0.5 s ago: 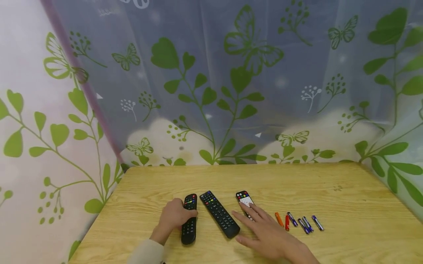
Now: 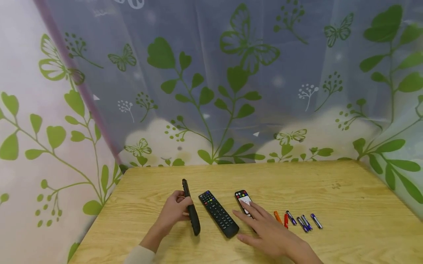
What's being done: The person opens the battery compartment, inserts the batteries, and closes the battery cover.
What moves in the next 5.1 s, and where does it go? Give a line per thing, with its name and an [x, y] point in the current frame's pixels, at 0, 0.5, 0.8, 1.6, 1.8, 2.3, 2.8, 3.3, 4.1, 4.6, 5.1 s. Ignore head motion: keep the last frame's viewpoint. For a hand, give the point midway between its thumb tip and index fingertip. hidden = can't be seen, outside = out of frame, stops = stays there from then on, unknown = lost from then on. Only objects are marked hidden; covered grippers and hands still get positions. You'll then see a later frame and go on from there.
black remote with rounded ends: [191, 207] [190, 207] [194, 205] [201, 202] [201, 202] [204, 204] [203, 205] [203, 206] [205, 208] [201, 206] [198, 205]
black battery cover: hidden [193, 225] [198, 223] [207, 217] [208, 218] [209, 220] [207, 221] [207, 222] [208, 224] [206, 221] [208, 217]
left hand: [192, 194] [196, 187] [200, 182] [207, 183] [207, 183] [211, 186] [209, 187] [211, 189] [211, 196] [207, 191] [201, 188]
right hand: [234, 218] [234, 219] [233, 218] [224, 208] [218, 205] [212, 208] [210, 210] [205, 211] [205, 209] [205, 211] [209, 211]

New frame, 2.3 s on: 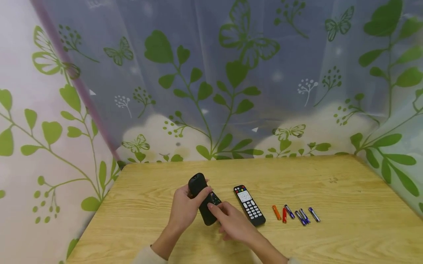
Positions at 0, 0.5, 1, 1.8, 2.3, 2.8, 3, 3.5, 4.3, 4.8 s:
black battery cover: [209, 216] [207, 216] [206, 217] [208, 219] [205, 217] [208, 213] [208, 211] [209, 211] [211, 213] [221, 206]
left hand: [210, 182] [208, 183] [210, 184] [211, 192] [206, 187] [201, 184] [199, 183] [199, 184] [196, 185] [197, 186]

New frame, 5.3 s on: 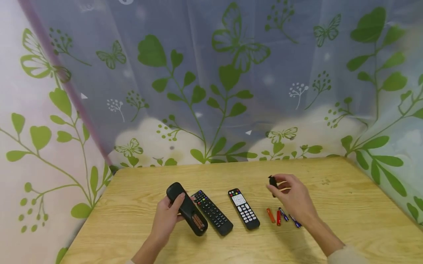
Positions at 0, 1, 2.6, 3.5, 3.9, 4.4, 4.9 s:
black remote with rounded ends: [187, 209] [183, 210] [183, 214] stops
black battery cover: [273, 184] [327, 198] [327, 207] stops
right hand: [266, 179] [318, 191] [317, 191] [269, 197] [264, 203] stops

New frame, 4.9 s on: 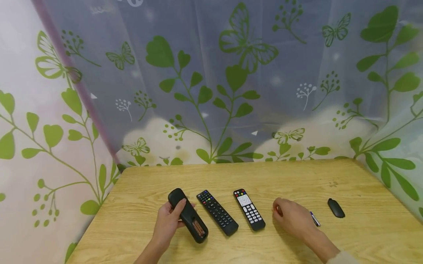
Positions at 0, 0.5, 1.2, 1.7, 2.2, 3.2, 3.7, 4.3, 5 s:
orange battery: [278, 209] [268, 205] [219, 222] [206, 229] [205, 232] [202, 229] [202, 231] [201, 228] [199, 225]
right hand: [270, 207] [262, 201] [217, 218] [204, 225] [203, 229] [203, 231] [204, 231] [207, 220] [204, 218]

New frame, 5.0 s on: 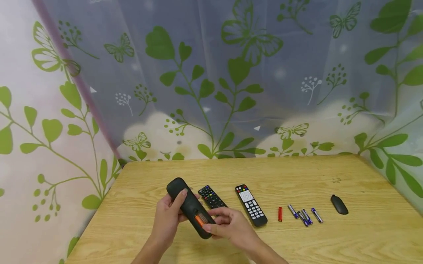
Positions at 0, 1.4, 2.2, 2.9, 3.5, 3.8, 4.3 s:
red battery: [280, 214] [280, 214] [283, 216] [266, 202] [214, 219] [205, 219] [204, 218]
right hand: [206, 214] [277, 201] [277, 206] [261, 193] [211, 210] [204, 213] [201, 215]

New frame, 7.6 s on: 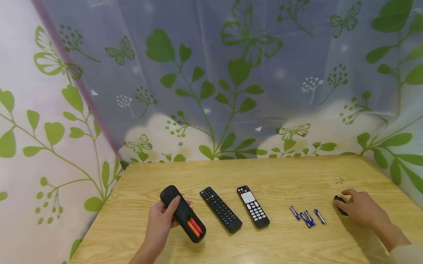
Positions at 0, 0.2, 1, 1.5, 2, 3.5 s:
black remote with rounded ends: [183, 213] [183, 214] [185, 215] [188, 214] [191, 214] [192, 214]
black battery cover: [340, 205] [340, 202] [336, 201] [266, 198] [216, 217] [208, 222]
left hand: [182, 192] [182, 192] [184, 193] [187, 192] [189, 192] [191, 193]
right hand: [330, 192] [328, 195] [322, 189] [258, 190] [211, 211] [205, 216]

